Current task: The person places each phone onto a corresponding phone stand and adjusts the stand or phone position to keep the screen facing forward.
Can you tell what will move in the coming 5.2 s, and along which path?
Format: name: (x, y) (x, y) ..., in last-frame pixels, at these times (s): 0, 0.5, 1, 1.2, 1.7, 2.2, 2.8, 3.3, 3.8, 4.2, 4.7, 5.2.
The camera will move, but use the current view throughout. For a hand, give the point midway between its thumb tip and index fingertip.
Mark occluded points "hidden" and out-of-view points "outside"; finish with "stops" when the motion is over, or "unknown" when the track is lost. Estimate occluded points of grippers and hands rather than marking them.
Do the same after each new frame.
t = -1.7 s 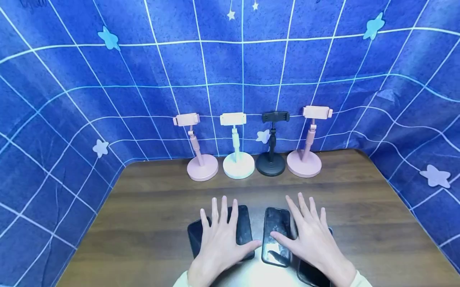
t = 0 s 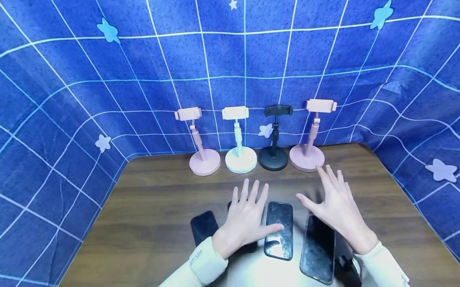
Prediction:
left hand: (270, 204) (282, 197) (282, 185) (282, 183) (291, 185) (298, 183) (299, 179) (299, 174) (299, 172) (300, 171) (302, 173) (301, 177)
right hand: (303, 180) (310, 167) (316, 157) (317, 154) (320, 146) (315, 146) (313, 137) (309, 130) (307, 127) (306, 129) stops

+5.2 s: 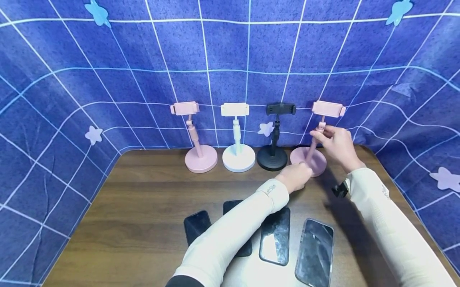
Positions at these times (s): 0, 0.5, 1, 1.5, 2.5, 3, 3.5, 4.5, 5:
pink phone stand: (317, 137) (318, 140) (319, 143) (320, 146) (322, 152) (324, 153) (324, 156) (326, 159) (328, 162)
left hand: (300, 179) (300, 181) (299, 183) (299, 186) (298, 194) (299, 195) (299, 196) (301, 197) (302, 200)
right hand: (309, 132) (310, 135) (311, 138) (313, 141) (315, 147) (316, 149) (317, 151) (318, 155) (319, 159)

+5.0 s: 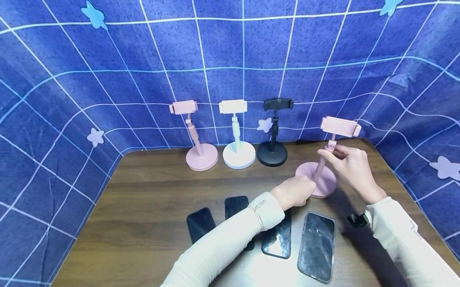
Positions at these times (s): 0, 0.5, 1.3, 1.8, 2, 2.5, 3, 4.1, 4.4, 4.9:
pink phone stand: (326, 155) (326, 159) (327, 162) stops
left hand: (302, 194) (301, 198) (303, 201) (302, 204) (303, 204) (301, 206) (301, 205) (298, 210) (297, 211) (296, 205)
right hand: (318, 153) (319, 156) (319, 159) (320, 161) (320, 161) (319, 162) (319, 162) (319, 170) (320, 171) (320, 180)

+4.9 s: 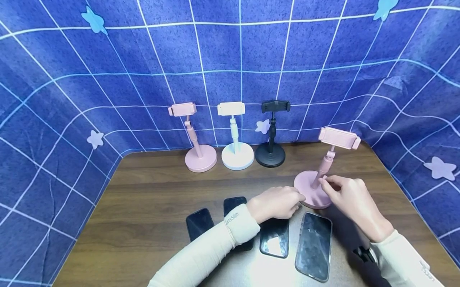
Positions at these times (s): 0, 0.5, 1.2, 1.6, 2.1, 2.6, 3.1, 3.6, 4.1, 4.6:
left hand: (294, 205) (282, 196) (274, 189) (274, 195) (285, 224) (294, 255) (294, 261) (294, 262) (295, 264) (296, 258)
right hand: (317, 181) (302, 178) (292, 176) (295, 181) (307, 196) (318, 214) (319, 217) (318, 220) (322, 220) (318, 211)

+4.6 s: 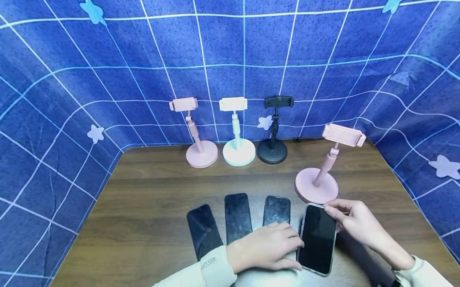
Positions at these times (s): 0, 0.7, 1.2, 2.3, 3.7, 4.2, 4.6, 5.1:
large smartphone in a clear case: (318, 239) (309, 212) (302, 198) (266, 154) (264, 154) (265, 155) stops
left hand: (297, 255) (289, 236) (288, 213) (256, 176) (253, 178) (254, 179) stops
right hand: (319, 208) (316, 185) (309, 171) (272, 168) (267, 173) stops

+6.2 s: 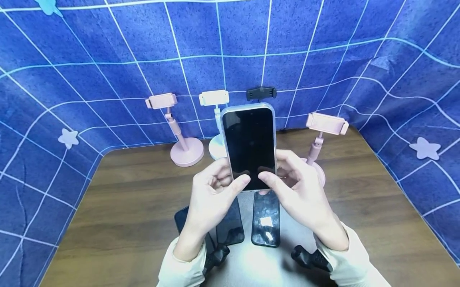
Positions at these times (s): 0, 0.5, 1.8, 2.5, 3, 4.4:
large smartphone in a clear case: (249, 147) (256, 147) (291, 137) (300, 135) (313, 129) (332, 125)
left hand: (241, 175) (234, 178) (266, 161) (273, 161) (278, 159) (285, 153)
right hand: (256, 167) (261, 166) (293, 155) (301, 151) (312, 147) (326, 143)

